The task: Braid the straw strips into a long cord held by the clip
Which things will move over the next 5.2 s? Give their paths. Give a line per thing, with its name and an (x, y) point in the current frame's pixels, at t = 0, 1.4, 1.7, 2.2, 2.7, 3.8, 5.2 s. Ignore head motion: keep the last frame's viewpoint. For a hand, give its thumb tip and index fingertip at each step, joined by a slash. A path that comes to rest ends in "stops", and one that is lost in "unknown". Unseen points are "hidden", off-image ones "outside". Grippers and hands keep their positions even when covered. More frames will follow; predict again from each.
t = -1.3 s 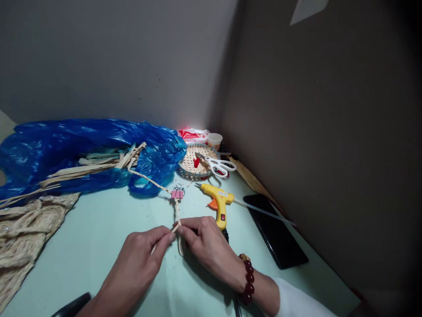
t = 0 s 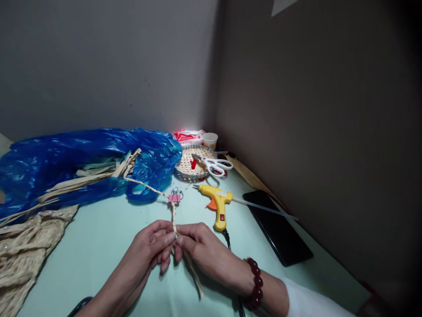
left hand: (181, 232)/(176, 231) (178, 237)/(175, 247) (175, 242)/(168, 260) (181, 268)/(186, 280) (178, 238)/(176, 243) unknown
right hand: (180, 237)/(175, 261) (177, 238)/(177, 247) (176, 237)/(177, 245) (178, 240)/(175, 249) (175, 238)/(174, 245) (175, 275)/(173, 279) (188, 251)/(189, 249)

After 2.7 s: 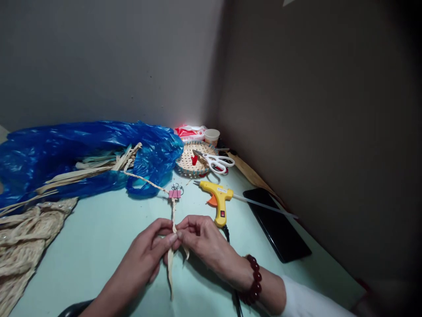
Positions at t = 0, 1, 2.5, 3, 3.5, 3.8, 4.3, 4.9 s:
braided straw cord: (173, 212) (174, 212) (173, 214) (170, 216) (168, 218) (159, 193) (169, 212) (169, 211)
wide straw strip: (250, 176) (250, 176) (250, 176) (240, 161) (220, 214) (193, 243) (188, 252) (188, 252)
right hand: (176, 233)/(174, 240) (175, 268)/(173, 272) (188, 246)/(189, 244) (235, 169)/(238, 163) (207, 197)/(220, 206) (182, 235)/(192, 240) (182, 239)/(189, 247) (176, 240)/(185, 249)

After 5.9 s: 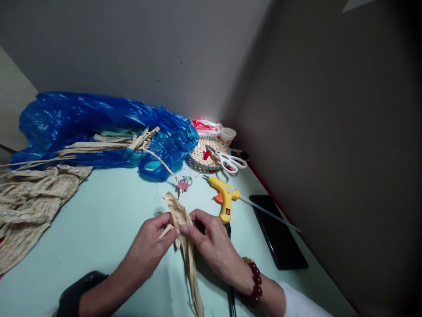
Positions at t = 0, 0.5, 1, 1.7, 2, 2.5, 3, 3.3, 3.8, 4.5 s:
braided straw cord: (179, 195) (177, 203) (176, 205) (176, 202) (176, 200) (178, 200) stops
wide straw strip: (187, 242) (240, 195) (333, 141) (259, 190) stops
narrow straw strip: hidden (187, 246) (198, 278) (292, 194) (190, 228) (184, 226) (179, 224) (180, 224) (181, 218) (178, 218)
left hand: (183, 229)/(188, 226) (182, 226)/(180, 232) (181, 226)/(176, 230) (177, 219)/(182, 220) (176, 219)/(175, 215) (180, 218)/(176, 225) (181, 218)/(180, 220) (182, 219)/(180, 217) (179, 216)/(179, 216) (185, 223)/(180, 217)
right hand: (182, 225)/(189, 234) (236, 211)/(231, 216) (326, 162)/(328, 147) (290, 197)/(279, 196) (197, 216)/(194, 235) (189, 224)/(186, 241) (183, 223)/(179, 237) (182, 225)/(183, 238) (198, 234)/(181, 228) (188, 228)/(184, 231)

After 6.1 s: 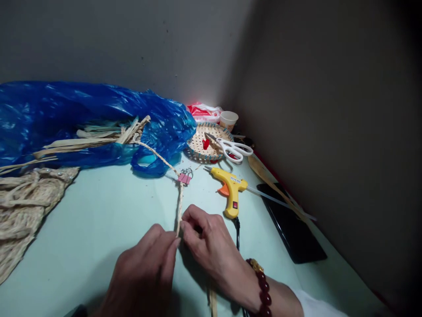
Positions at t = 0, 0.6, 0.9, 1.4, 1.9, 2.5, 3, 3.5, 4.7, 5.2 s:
narrow straw strip: (213, 301) (215, 291) (221, 299) (245, 313) (217, 305) (182, 295) (186, 295) (199, 302) (154, 306) (149, 313)
left hand: (175, 245)/(181, 256) (184, 231)/(183, 236) (189, 219)/(183, 235) (185, 221)/(174, 240) (184, 218)/(175, 237) (185, 232)/(183, 244) (178, 231)/(180, 243) (184, 256)/(192, 260) (189, 228)/(181, 236) (186, 231)/(180, 232)
right hand: (186, 223)/(187, 236) (184, 221)/(185, 229) (188, 222)/(185, 237) (186, 225)/(190, 233) (181, 253)/(175, 256) (185, 228)/(183, 242) (184, 225)/(183, 244) unknown

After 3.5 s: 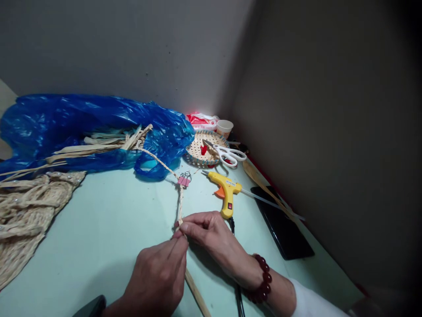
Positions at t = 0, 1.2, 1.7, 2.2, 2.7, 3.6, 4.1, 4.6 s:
narrow straw strip: (196, 293) (156, 293) (152, 297) (155, 308) (159, 301) (165, 289) (182, 295) (172, 312)
left hand: (183, 252)/(190, 256) (187, 226)/(180, 234) (184, 227)/(180, 229) (182, 229)/(179, 225) (184, 238)/(183, 256) (188, 229)/(182, 237) (185, 232)/(171, 250) (186, 233)/(179, 246)

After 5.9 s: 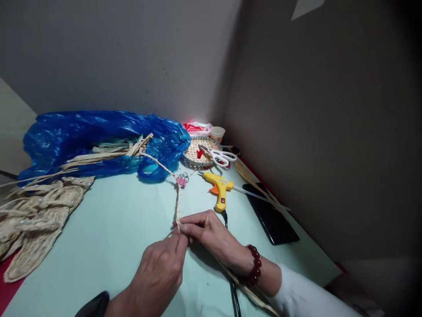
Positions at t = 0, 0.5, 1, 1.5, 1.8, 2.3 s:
narrow straw strip: (247, 292) (260, 298) (220, 289) (185, 282) (166, 278) (159, 265)
left hand: (177, 247)/(187, 251) (188, 224)/(183, 232) (182, 228)/(175, 245) (184, 227)/(178, 242) (179, 229)/(170, 244) (174, 229)/(161, 243)
right hand: (181, 229)/(180, 243) (186, 228)/(178, 242) (189, 236)/(190, 242) (183, 250)/(176, 244) (182, 254)/(179, 253) (183, 183)/(182, 179)

